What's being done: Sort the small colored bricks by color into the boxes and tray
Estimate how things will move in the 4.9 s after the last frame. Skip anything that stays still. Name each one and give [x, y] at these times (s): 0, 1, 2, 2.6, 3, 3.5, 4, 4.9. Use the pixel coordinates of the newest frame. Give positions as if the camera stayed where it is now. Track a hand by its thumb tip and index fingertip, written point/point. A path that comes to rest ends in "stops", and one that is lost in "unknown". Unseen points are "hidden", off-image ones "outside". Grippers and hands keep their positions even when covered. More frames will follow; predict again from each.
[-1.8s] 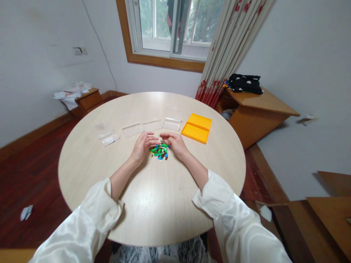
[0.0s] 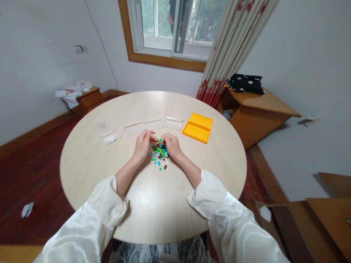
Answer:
right hand: [164, 137]/[162, 144] [166, 135]/[160, 129] [168, 166]/[174, 138] [169, 171]/[172, 148] [171, 168]/[173, 147] [178, 132]/[181, 124] [177, 132]/[177, 130] [164, 142]/[161, 140]

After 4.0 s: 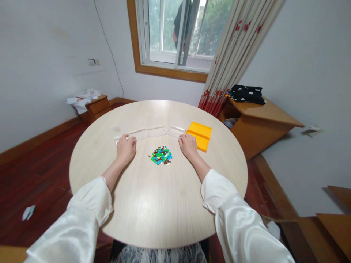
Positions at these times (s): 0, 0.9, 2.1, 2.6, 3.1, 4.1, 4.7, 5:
green brick: hidden hidden hidden hidden [163, 147] [149, 134] [144, 136] [145, 134]
left hand: [135, 142]/[136, 139] [132, 141]/[134, 137] [162, 147]/[161, 145] [160, 146]/[158, 145] [164, 146]/[162, 149] [150, 133]/[149, 137] [143, 130]/[141, 143] [146, 132]/[144, 139]
right hand: [180, 139]/[180, 137] [166, 148]/[164, 146] [162, 144]/[160, 143] [163, 143]/[161, 139] [163, 143]/[162, 141] stops

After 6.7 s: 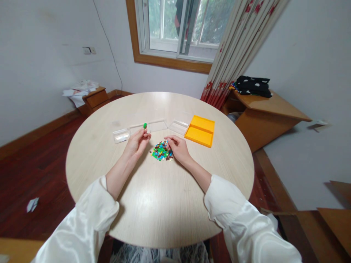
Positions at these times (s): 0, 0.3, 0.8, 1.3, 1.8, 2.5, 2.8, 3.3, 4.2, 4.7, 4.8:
green brick: [145, 126] [141, 127] [117, 122] [118, 123] [164, 138] [166, 138] [173, 131] [193, 132] [192, 130] stops
left hand: [144, 129]/[143, 127] [141, 129]/[141, 127] [116, 124]/[115, 125] [117, 124]/[114, 126] [162, 138]/[159, 143] [166, 141]/[162, 145] [166, 140]/[164, 142] [164, 139]/[162, 140] [162, 137]/[161, 138] stops
right hand: [167, 139]/[164, 139] [167, 139]/[164, 140] [167, 139]/[163, 140] [166, 139]/[163, 141] [165, 141]/[162, 137] [165, 141]/[162, 136] [175, 132]/[174, 127] [194, 132]/[192, 130] [194, 135]/[188, 135] [190, 133]/[189, 131] [191, 133]/[190, 132]

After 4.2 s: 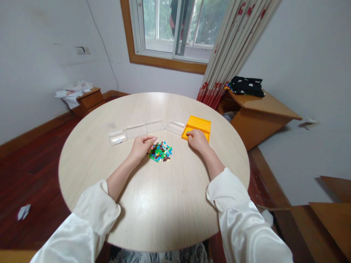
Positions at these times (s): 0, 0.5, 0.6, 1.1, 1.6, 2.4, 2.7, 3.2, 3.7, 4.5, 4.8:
green brick: hidden hidden hidden hidden hidden hidden [168, 144] [167, 141] [163, 144] [161, 143] [160, 142]
left hand: [159, 138]/[157, 140] [158, 138]/[157, 140] [158, 138]/[157, 139] [156, 136]/[154, 139] [150, 143]/[155, 143] [151, 146]/[156, 147] [152, 146]/[156, 148] [152, 142]/[155, 144] [159, 145]/[160, 141] stops
right hand: [190, 135]/[185, 135] [187, 134]/[186, 132] [187, 133]/[187, 132] [186, 131]/[185, 129] [170, 144]/[163, 143] [173, 149]/[170, 150] [172, 145]/[169, 145] [171, 142]/[168, 143] [168, 145]/[166, 147] [163, 144]/[160, 143] [162, 144]/[161, 144]

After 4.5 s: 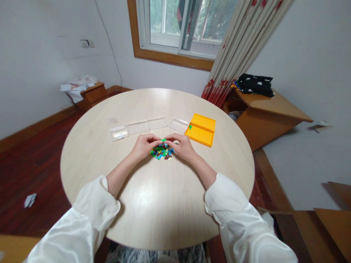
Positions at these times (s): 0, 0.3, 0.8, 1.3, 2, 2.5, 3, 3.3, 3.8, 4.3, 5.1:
green brick: [163, 140] [163, 139] [163, 140] [163, 139] [162, 140] [163, 140] [194, 132] [194, 134] [191, 130] stops
right hand: [165, 142]/[163, 141] [165, 141]/[163, 141] [165, 141]/[163, 141] [165, 141]/[164, 140] [165, 141]/[164, 140] [165, 141]/[163, 140] [196, 132]/[193, 131] [194, 136]/[192, 135] [192, 130]/[191, 129] [194, 128]/[191, 127] [193, 130]/[191, 130]

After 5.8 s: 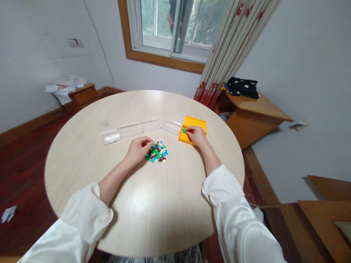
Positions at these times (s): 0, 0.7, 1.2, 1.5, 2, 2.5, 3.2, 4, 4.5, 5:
right hand: [187, 132]/[184, 131] [187, 133]/[184, 132] [187, 133]/[183, 133] [189, 133]/[183, 133] [186, 129]/[180, 127] [166, 143]/[163, 144] [167, 147]/[164, 149] [167, 148]/[165, 149] [167, 147]/[164, 148] [163, 141]/[161, 142]

